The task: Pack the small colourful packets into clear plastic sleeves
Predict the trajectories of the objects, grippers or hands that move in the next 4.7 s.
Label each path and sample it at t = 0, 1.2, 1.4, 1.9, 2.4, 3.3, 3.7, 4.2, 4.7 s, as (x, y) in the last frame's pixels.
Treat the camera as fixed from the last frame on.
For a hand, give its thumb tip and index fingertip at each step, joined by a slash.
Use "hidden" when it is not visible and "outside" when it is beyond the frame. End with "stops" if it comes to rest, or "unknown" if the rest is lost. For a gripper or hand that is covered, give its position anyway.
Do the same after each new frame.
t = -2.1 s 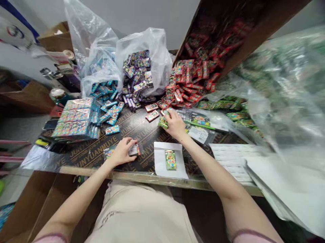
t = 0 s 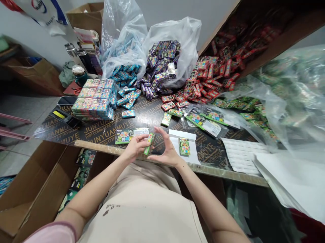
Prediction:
clear sleeve with printed card: (132, 136) (148, 132) (152, 132) (151, 132) (153, 138) (148, 134) (144, 134) stops
green cartoon packet: (184, 146) (184, 146) (184, 146) (184, 146) (184, 146) (184, 146) (184, 146) (216, 151) (216, 149)
white backing sheet: (184, 148) (184, 148) (184, 148) (184, 148) (184, 148) (184, 148) (183, 146) (195, 163) (256, 237)
left hand: (151, 143)/(152, 137) (153, 126)/(146, 117) (144, 117)/(145, 122) (147, 116)/(146, 115) (153, 121)/(152, 120) (146, 118)/(147, 118) (169, 133)/(173, 126) (187, 169)/(186, 169) (182, 173)/(189, 157)
right hand: (148, 156)/(155, 129) (161, 118)/(165, 109) (155, 114)/(160, 110) (159, 115)/(160, 115) (161, 122)/(162, 122) (190, 130)/(188, 127) (185, 138)/(191, 131) (217, 155)/(213, 150) (271, 231)/(268, 227)

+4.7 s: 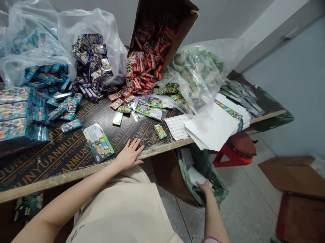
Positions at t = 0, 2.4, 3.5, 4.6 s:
green cartoon packet: (160, 131) hidden (159, 130) (148, 129)
white sheet with label strip: hidden (130, 137) (134, 144) (145, 143)
left hand: (143, 162)/(145, 146) (123, 144)/(121, 140) (123, 131)/(122, 133) (132, 129)/(130, 133)
right hand: (200, 169)/(199, 167) (138, 139)/(141, 136) (154, 130)/(157, 119) (136, 129)/(134, 132)

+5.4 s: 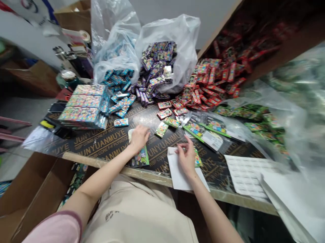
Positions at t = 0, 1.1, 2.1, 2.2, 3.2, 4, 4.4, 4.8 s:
clear sleeve with printed card: (139, 148) (141, 157) (137, 152) (136, 153) (135, 154) (81, 139) stops
bunch of blue packets: (122, 105) (122, 105) (122, 105) (122, 105) (122, 105) (122, 105) (123, 102) (136, 109)
left hand: (150, 134)/(151, 132) (144, 147)/(140, 147) (138, 141)/(139, 134) (138, 140)/(140, 139) (136, 141)/(133, 141) (88, 147)/(95, 142) (114, 121)/(108, 112) (134, 116)/(125, 109)
right hand: (179, 145)/(185, 135) (141, 143)/(139, 123) (146, 144)/(152, 119) (146, 140)/(151, 121) (132, 139)/(138, 139) (128, 128)/(131, 119) (111, 99)/(112, 94) (127, 111)/(125, 106)

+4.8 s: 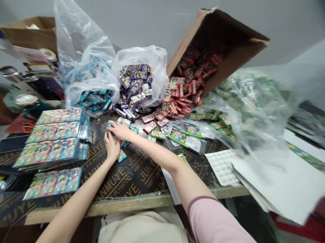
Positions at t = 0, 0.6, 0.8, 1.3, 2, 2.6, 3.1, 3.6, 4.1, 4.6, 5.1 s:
clear sleeve with printed card: (198, 131) (197, 133) (195, 134) (137, 177) (133, 192) (144, 165) (148, 181) (145, 187) (146, 190) (145, 187) (116, 184)
left hand: (120, 137)/(109, 130) (135, 145)/(127, 135) (149, 156)/(140, 140) (141, 184)/(148, 167) (137, 186)/(143, 179) (139, 174)/(138, 170) (139, 163)/(142, 164) (143, 177)/(141, 170) (141, 183)/(143, 182) (144, 185)/(146, 183) (95, 178)/(92, 171)
right hand: (112, 133)/(108, 127) (194, 136)/(189, 131) (194, 134)/(189, 131) (148, 170)/(146, 155) (144, 176)/(144, 150) (145, 185)/(144, 173) (161, 164)/(150, 163) (155, 171)/(153, 167) (156, 176)/(153, 175) (158, 180)/(153, 178) (140, 146)/(129, 135)

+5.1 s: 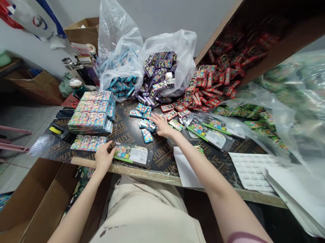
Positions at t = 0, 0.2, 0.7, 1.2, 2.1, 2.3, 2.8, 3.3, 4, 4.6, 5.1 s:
clear sleeve with printed card: (132, 155) (132, 153) (122, 152) (131, 156) (137, 149) (143, 151) (139, 149) (136, 150) (128, 149) (134, 149) (137, 147)
small blue packet: (148, 125) (145, 123) (159, 146) (157, 146) (151, 144) hidden hidden hidden hidden hidden hidden
small purple packet: hidden hidden hidden hidden hidden hidden (158, 104) (171, 129) (160, 150) (156, 149) hidden
left hand: (117, 144)/(115, 140) (133, 157)/(135, 144) (135, 160)/(144, 143) (145, 164)/(151, 146) (149, 157)/(149, 131) (155, 160)/(159, 140) (151, 157)/(156, 144) (150, 158)/(153, 145) (140, 155)/(144, 137) (146, 157)/(149, 133) (149, 155)/(154, 138)
right hand: (156, 130)/(148, 118) (150, 128)/(146, 115) (166, 150)/(159, 139) (159, 157)/(160, 138) (158, 151)/(157, 138) (160, 118)/(159, 115) (159, 105)/(158, 104) (175, 127)/(171, 118) (163, 157)/(157, 139) (156, 159)/(152, 140) (166, 120)/(172, 110)

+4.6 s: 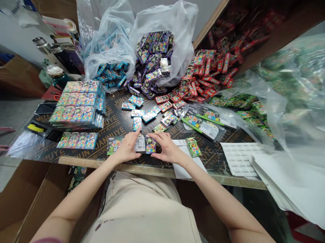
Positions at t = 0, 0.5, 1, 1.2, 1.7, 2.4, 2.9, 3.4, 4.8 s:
clear sleeve with printed card: (127, 144) (130, 143) (125, 138) (126, 139) (129, 143) (127, 142) (122, 142) (123, 141) (153, 151)
small red packet: (165, 106) (166, 106) (152, 126) (150, 140) hidden hidden hidden hidden hidden
small green packet: (160, 128) (160, 128) (160, 128) (160, 128) (160, 128) (152, 135) (154, 137) (149, 130) hidden
left hand: (139, 152)/(142, 127) (143, 150)/(148, 132) (139, 143)/(135, 117) (140, 146)/(139, 120) (142, 149)/(141, 124) (141, 147)/(144, 125) (136, 147)/(139, 124) (136, 146)/(135, 120) (147, 132)/(149, 129)
right hand: (151, 154)/(146, 135) (161, 113)/(166, 101) (153, 129)/(149, 109) (154, 145)/(141, 128) (152, 140)/(153, 126) (153, 144)/(153, 126) (164, 139)/(149, 128) (152, 140)/(147, 124) (166, 128)/(168, 122)

